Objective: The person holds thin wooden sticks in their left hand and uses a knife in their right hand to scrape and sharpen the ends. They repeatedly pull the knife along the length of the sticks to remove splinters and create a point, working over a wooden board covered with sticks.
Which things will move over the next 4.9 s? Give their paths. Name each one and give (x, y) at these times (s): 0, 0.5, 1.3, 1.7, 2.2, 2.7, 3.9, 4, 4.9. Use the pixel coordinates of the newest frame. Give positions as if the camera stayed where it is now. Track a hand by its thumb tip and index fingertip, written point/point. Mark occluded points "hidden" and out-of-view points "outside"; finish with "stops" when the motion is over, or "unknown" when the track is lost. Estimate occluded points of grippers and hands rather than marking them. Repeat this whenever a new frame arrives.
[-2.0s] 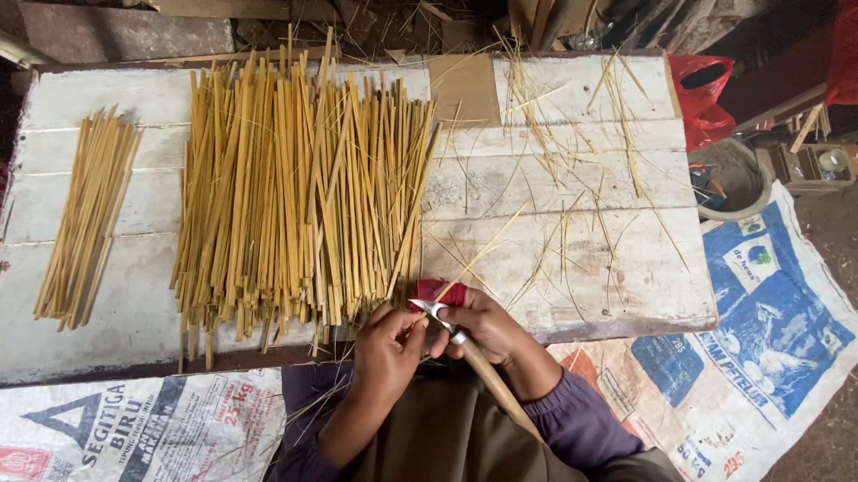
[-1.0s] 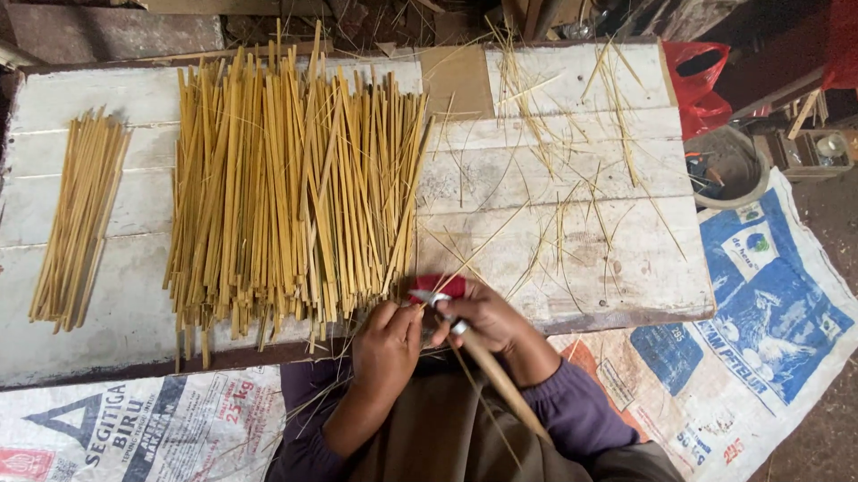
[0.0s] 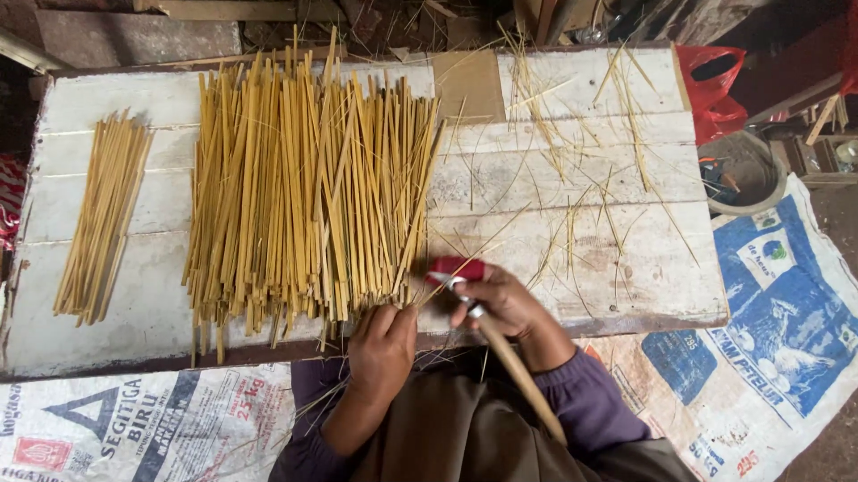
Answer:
knife with long wooden handle: (507, 355) (512, 352) (573, 330) (555, 355) (553, 350) (519, 358) (497, 377) (527, 346) (554, 318)
thin bamboo stick: (471, 258) (452, 285) (446, 280) (388, 257) (480, 279) (457, 282) (461, 276) (461, 278) (459, 287)
left hand: (414, 313)/(413, 308) (427, 317)/(431, 302) (433, 305)/(446, 292) (402, 268)/(402, 264) (412, 348)/(410, 325) (418, 335)/(422, 324) (422, 333)/(428, 324) (418, 338)/(427, 328) (414, 346)/(427, 344)
right hand: (456, 291)/(435, 264) (465, 288)/(443, 265) (554, 236)/(536, 216) (538, 270)/(519, 244) (516, 266)/(496, 249) (475, 295)/(466, 284) (442, 323)/(422, 305) (475, 273)/(452, 252) (513, 232)/(494, 212)

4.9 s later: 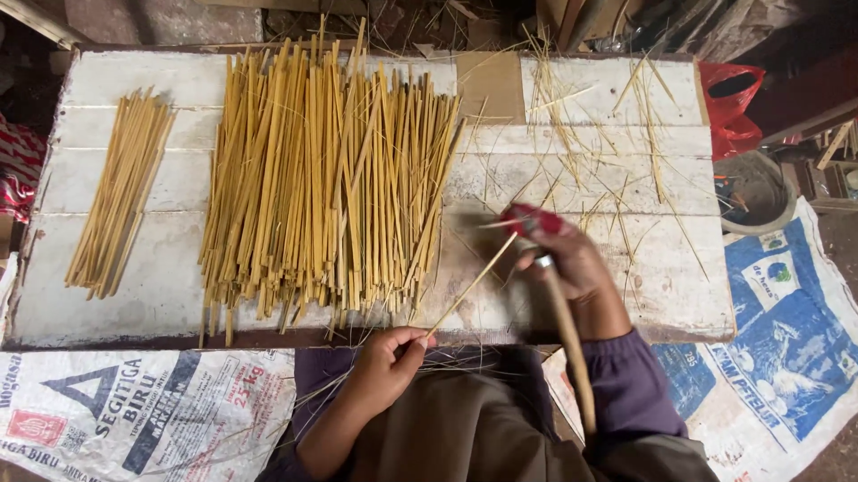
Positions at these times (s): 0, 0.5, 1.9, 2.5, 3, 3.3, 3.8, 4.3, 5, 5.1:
knife with long wooden handle: (566, 321) (581, 314) (521, 344) (567, 322) (483, 372) (573, 315) (508, 345) (474, 367) (574, 281) (524, 278)
thin bamboo stick: (472, 285) (464, 279) (462, 270) (458, 271) (460, 269) (466, 276) (456, 267) (446, 267) (414, 265) (341, 230)
left hand: (424, 341)/(436, 340) (413, 332)/(413, 332) (413, 323)/(410, 323) (402, 320)/(399, 328) (408, 330)/(410, 328) (383, 357)/(386, 354) (387, 336)/(391, 331) (397, 328)/(396, 325) (335, 364)/(339, 360) (305, 340)/(305, 333)
right hand: (531, 233)/(512, 213) (558, 226)/(544, 194) (474, 274)/(455, 250) (541, 228)/(527, 203) (430, 320)/(408, 298) (540, 225)/(519, 208) (459, 282)/(435, 258) (424, 317)/(396, 293) (565, 183)/(551, 153) (485, 182)/(468, 150)

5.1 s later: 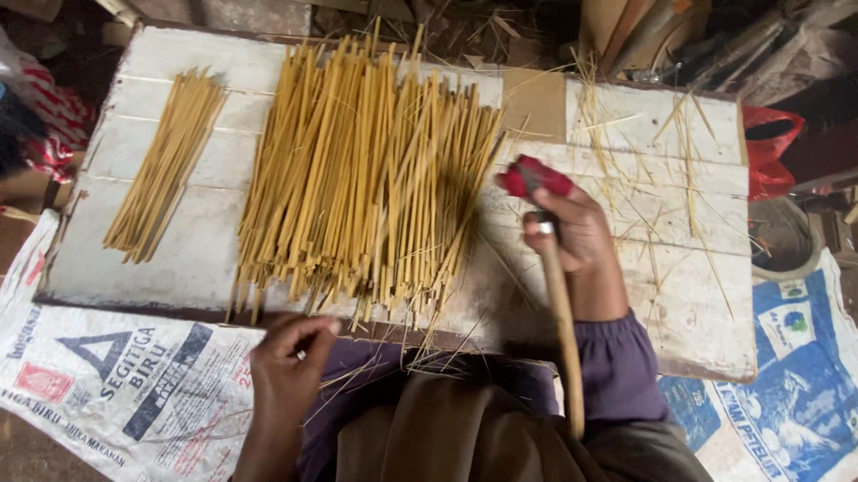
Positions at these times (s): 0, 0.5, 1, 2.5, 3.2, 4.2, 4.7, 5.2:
knife with long wooden handle: (560, 297) (349, 263) (406, 252) (552, 364) (584, 367) (529, 394) (530, 395) (536, 388)
thin bamboo stick: (382, 228) (195, 194) hidden hidden hidden hidden hidden hidden
thin bamboo stick: hidden hidden hidden (510, 272) (519, 275) (526, 276) (521, 282) (519, 290)
left hand: (335, 332)/(336, 325) (185, 262)/(183, 260) (185, 235)/(172, 236) (423, 355)/(422, 347) (452, 343)/(454, 332) (462, 340)/(463, 329) (457, 342)/(460, 337) (460, 347)/(458, 337)
right hand: (534, 198)/(517, 165) (226, 169)/(219, 162) (328, 166)/(297, 137) (525, 275)/(501, 263) (560, 277)/(549, 236) (485, 333)/(470, 323) (488, 331)/(470, 298) (502, 311)/(491, 291)

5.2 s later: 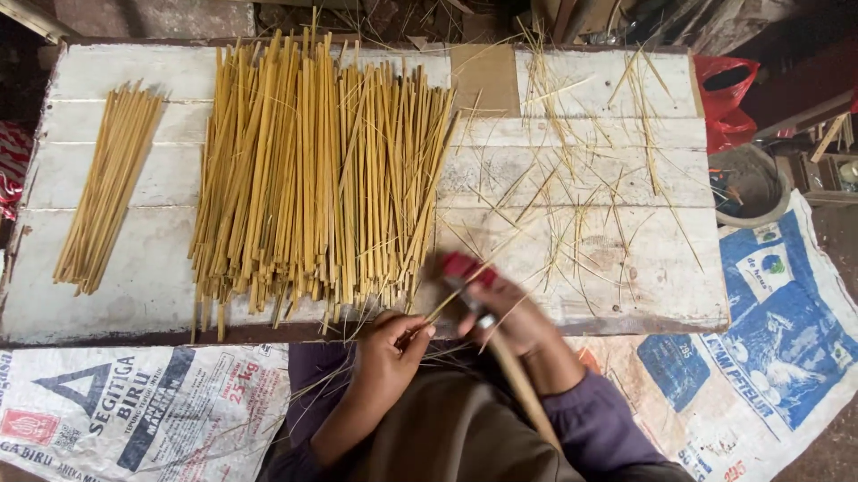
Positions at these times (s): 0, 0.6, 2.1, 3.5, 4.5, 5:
knife with long wooden handle: (509, 361) (485, 373) (481, 376) (492, 363) (505, 359) (487, 369)
thin bamboo stick: (483, 266) (481, 263) (478, 265) (462, 270) (472, 267) (470, 261)
left hand: (430, 331)/(427, 322) (424, 327)/(429, 321) (421, 333)/(426, 328) (412, 335)/(415, 323) (416, 332)/(418, 324) (417, 326)/(417, 324)
right hand: (468, 290)/(457, 271) (438, 325)/(418, 301) (434, 324)/(418, 312) (441, 308)/(419, 283) (454, 296)/(430, 277) (435, 311)/(421, 308)

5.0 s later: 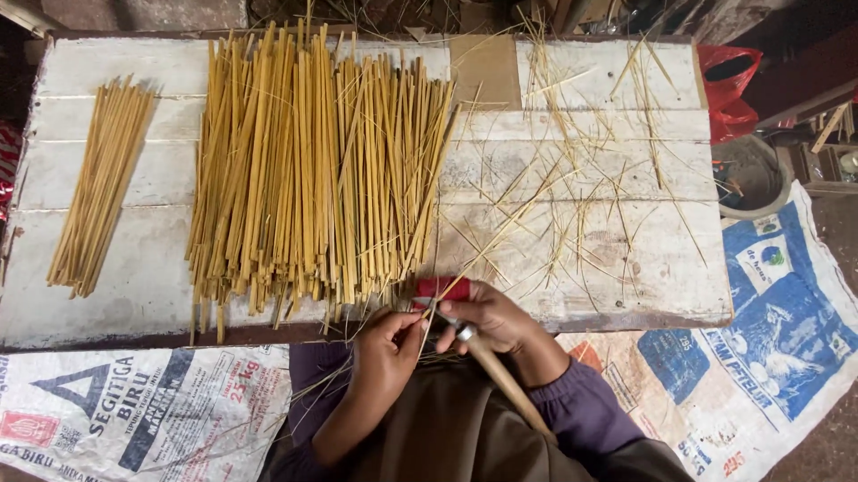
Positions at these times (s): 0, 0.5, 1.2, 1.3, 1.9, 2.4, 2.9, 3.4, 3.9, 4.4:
knife with long wooden handle: (493, 367) (496, 358) (546, 334) (479, 360) (506, 350) (516, 352) (498, 374) (551, 351) (541, 351) (515, 360)
thin bamboo stick: (475, 258) (473, 263) (470, 263) (473, 264) (464, 269) (441, 301) (443, 313) (381, 264) (443, 292) (472, 272)
left hand: (422, 325)/(422, 323) (417, 325)/(417, 319) (408, 329)/(408, 319) (416, 319)/(418, 312) (405, 323)/(402, 313) (421, 326)/(423, 314) (432, 329)/(434, 337) (375, 269)/(386, 247) (397, 336)/(406, 325) (407, 332)/(409, 317)
right hand: (440, 310)/(426, 306) (448, 303)/(422, 273) (514, 246)/(503, 217) (436, 308)/(419, 295) (458, 289)/(438, 268) (470, 284)/(451, 258) (448, 328)/(429, 316) (529, 279)/(515, 255) (510, 266)/(505, 264) (477, 292)/(469, 295)

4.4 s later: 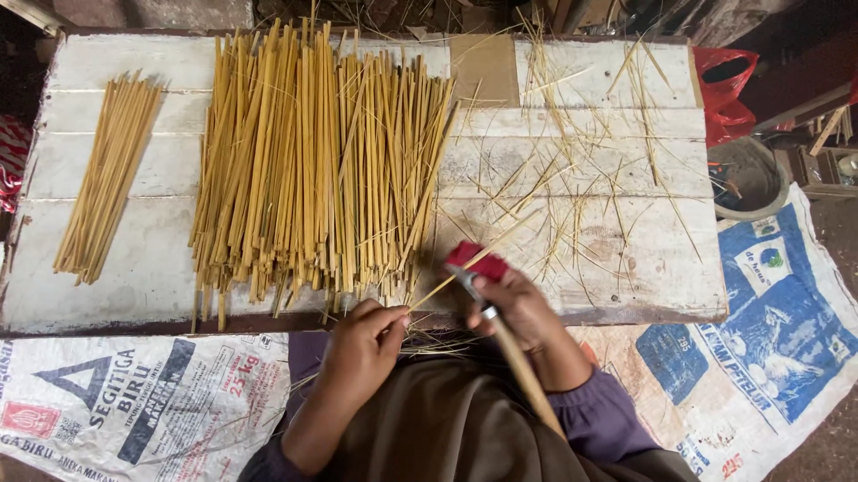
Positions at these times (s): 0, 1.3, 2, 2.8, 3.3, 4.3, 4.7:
knife with long wooden handle: (511, 349) (570, 299) (527, 318) (480, 360) (507, 338) (539, 314) (490, 349)
thin bamboo stick: (469, 264) (462, 267) (456, 274) stops
left hand: (405, 321)/(407, 307) (407, 339)/(412, 327) (402, 350)/(412, 334) (406, 341)/(409, 331) (401, 345)/(402, 339) (404, 337)/(402, 339) (407, 328)/(404, 327)
right hand: (474, 284)/(467, 287) (545, 212)/(522, 183) (488, 244)/(464, 225) (436, 315)/(411, 290) (464, 276)/(438, 253) (506, 243)/(482, 220) (445, 298)/(423, 281)

